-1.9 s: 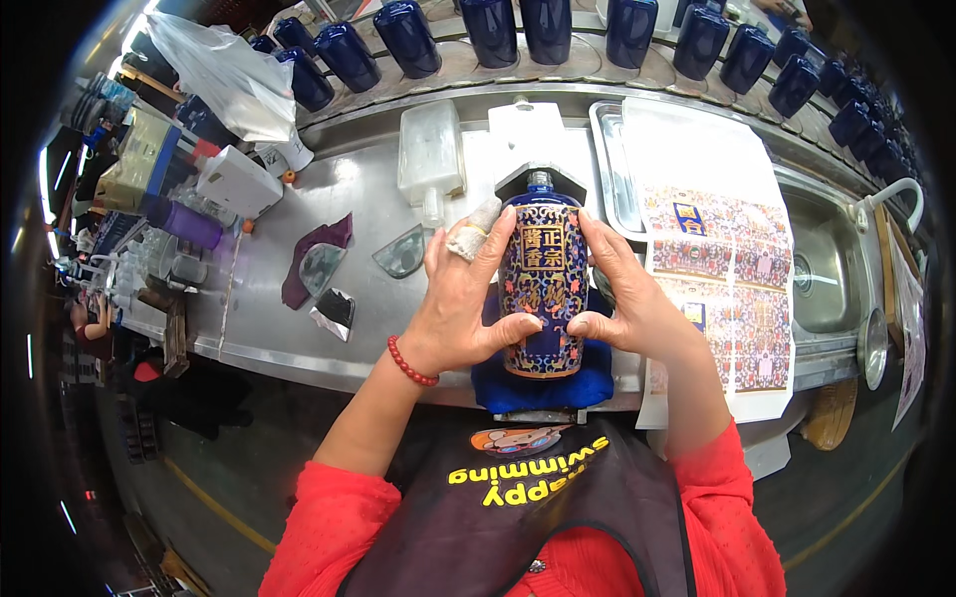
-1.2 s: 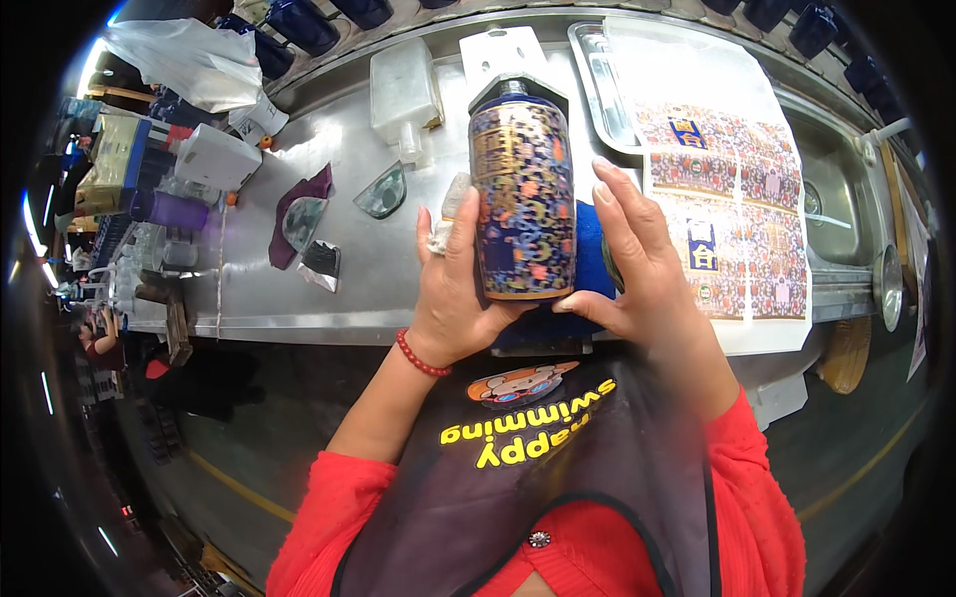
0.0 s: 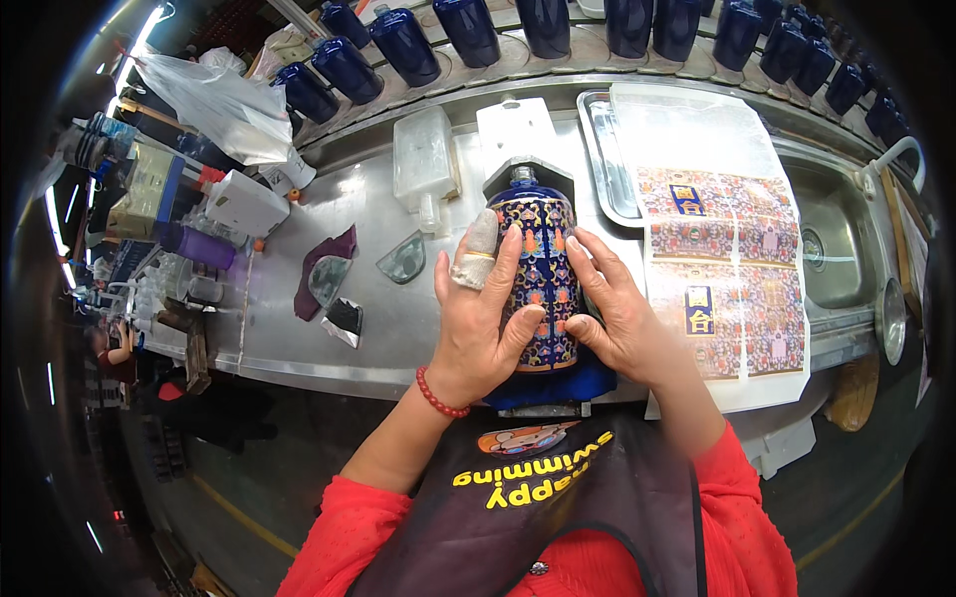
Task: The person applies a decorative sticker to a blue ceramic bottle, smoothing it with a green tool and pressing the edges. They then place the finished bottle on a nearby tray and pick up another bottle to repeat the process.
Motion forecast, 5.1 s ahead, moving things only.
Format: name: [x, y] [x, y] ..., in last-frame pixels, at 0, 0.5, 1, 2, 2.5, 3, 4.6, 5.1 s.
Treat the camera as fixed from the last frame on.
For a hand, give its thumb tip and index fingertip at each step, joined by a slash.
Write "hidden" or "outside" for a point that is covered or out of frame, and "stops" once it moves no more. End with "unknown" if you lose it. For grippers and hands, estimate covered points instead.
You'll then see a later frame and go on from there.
green squeegee: hidden hidden hidden hidden [630, 311] [572, 315] [612, 350] [609, 353]
right hand: [558, 330]/[566, 245] [561, 317]/[568, 239] [562, 316]/[569, 239] [562, 349]/[570, 259] [613, 318]/[617, 263] [587, 333]/[571, 304] [615, 343]/[610, 323] [614, 346]/[610, 329]

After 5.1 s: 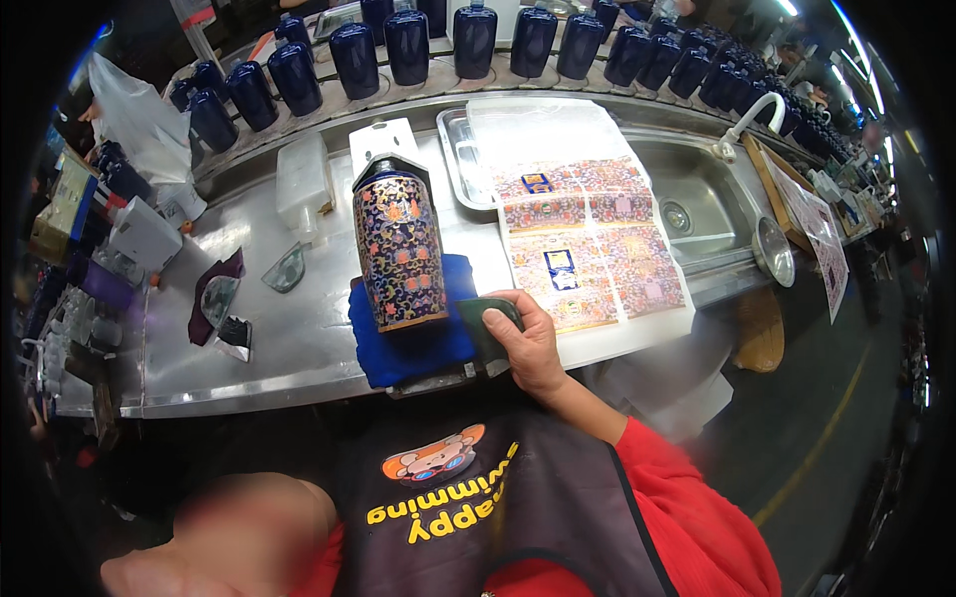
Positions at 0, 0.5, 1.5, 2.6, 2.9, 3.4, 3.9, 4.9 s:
green squeegee: [484, 322] [482, 323] [481, 322] [490, 275] [472, 260] [461, 261] [453, 261] [450, 261]
right hand: [487, 314]/[480, 301] [484, 314]/[479, 303] [481, 312]/[477, 300] [488, 252]/[486, 237] [467, 239]/[463, 225] [456, 241]/[452, 229] [451, 243]/[446, 231] unknown

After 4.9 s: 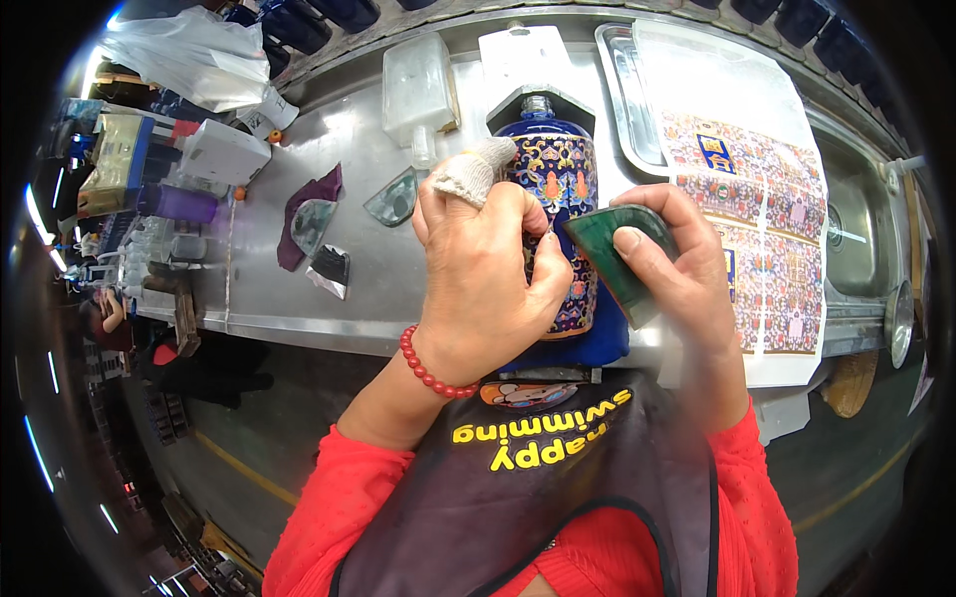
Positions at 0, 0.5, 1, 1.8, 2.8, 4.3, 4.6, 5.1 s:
left hand: [537, 239]/[528, 223] [539, 223]/[529, 217] [539, 238]/[524, 229] [538, 244]/[524, 219] [544, 241]/[529, 219] [579, 318]/[557, 230] [584, 319]/[555, 214] [589, 305]/[558, 191]

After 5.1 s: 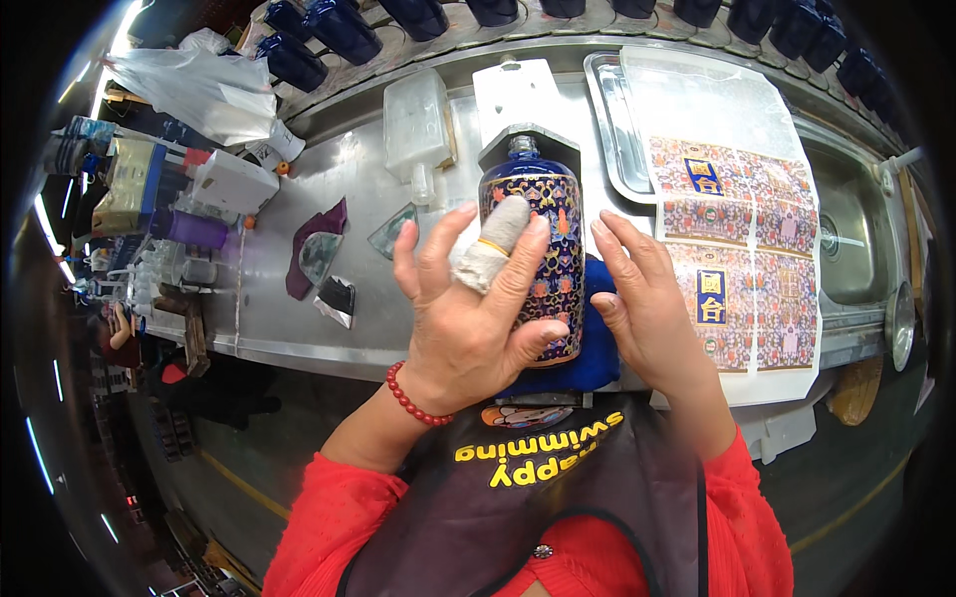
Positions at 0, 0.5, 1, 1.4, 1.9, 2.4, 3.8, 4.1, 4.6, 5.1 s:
left hand: [573, 333]/[542, 228] [573, 312]/[527, 213] [571, 294]/[521, 185] [570, 281]/[521, 179] [566, 278]/[516, 176] [562, 276]/[513, 179] [537, 291]/[517, 200] [541, 350]/[509, 232] [543, 347]/[509, 229] [544, 348]/[485, 229]
right hand: [591, 297]/[592, 227] [576, 297]/[573, 224] [569, 280]/[573, 202] [560, 261]/[561, 183] [558, 259]/[560, 184] [559, 244]/[554, 173] [572, 279]/[569, 198] [574, 336]/[574, 245] [565, 344]/[575, 238] [560, 345]/[585, 225]

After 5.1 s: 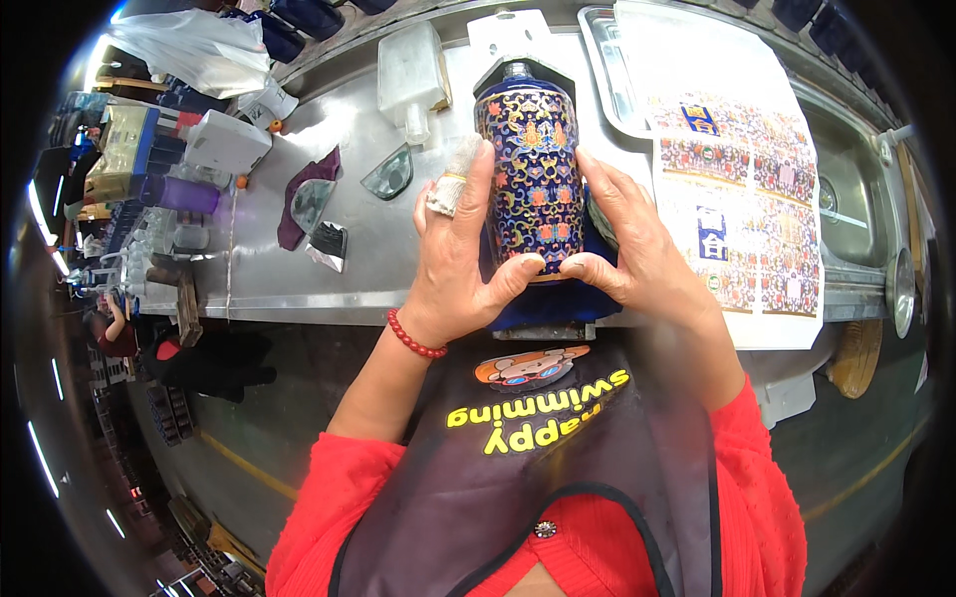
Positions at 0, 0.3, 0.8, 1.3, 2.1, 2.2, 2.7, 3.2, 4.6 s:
green squeegee: [602, 222] [602, 222] [602, 222] [602, 222] [603, 167] [567, 218] [614, 261] [606, 260] [607, 257]
left hand: [543, 271]/[481, 149] [534, 282]/[466, 177] [515, 281]/[469, 164] [525, 272]/[484, 166] [569, 284]/[500, 174] [566, 285]/[499, 173] [548, 287]/[476, 179] [535, 295]/[554, 267] [531, 296]/[558, 274]
right hand: [559, 272]/[582, 150] [565, 292]/[591, 159] [573, 273]/[605, 169] [563, 282]/[599, 166] [585, 150]/[601, 136] [582, 182]/[599, 159] [617, 239]/[628, 218] [603, 243]/[608, 225] [596, 242]/[603, 220]

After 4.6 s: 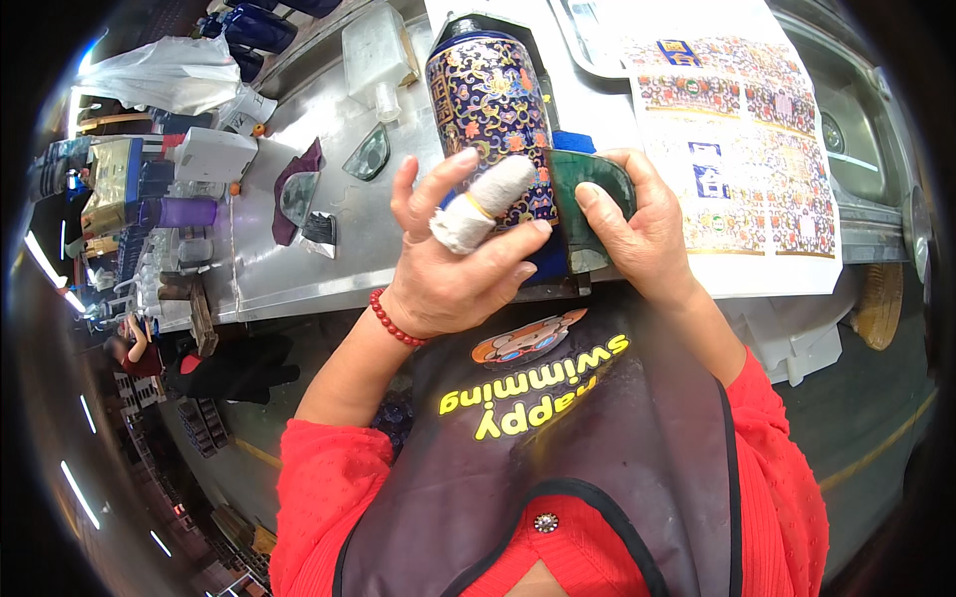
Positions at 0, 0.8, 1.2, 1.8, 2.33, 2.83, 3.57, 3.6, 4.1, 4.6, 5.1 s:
blue ceramic bottle with floral decal: [490, 127] [493, 134] [495, 132] [496, 135] [505, 135] [507, 133] [510, 133] [508, 132] [503, 133] stops
green squeegee: [586, 201] [586, 206] [563, 233] [540, 243] [517, 17] [526, 231] [551, 40] [554, 66] [544, 197] [568, 86] [619, 144]
left hand: [516, 256]/[538, 227] [522, 231]/[471, 138] [524, 236]/[472, 142] [526, 236]/[439, 154] [528, 244]/[448, 159] [538, 244]/[451, 153] [547, 246]/[450, 144] [547, 245]/[449, 143] [542, 242]/[443, 145] [549, 242]/[435, 141] [548, 239]/[513, 155]
right hand: [578, 190]/[583, 166] [570, 218]/[578, 184] [583, 263]/[568, 241] [564, 245]/[548, 221] [520, 40]/[529, 24] [533, 209]/[503, 198] [544, 160]/[529, 139] [548, 149]/[533, 129] [533, 175]/[518, 152] [552, 76]/[558, 60] [611, 129]/[612, 121]

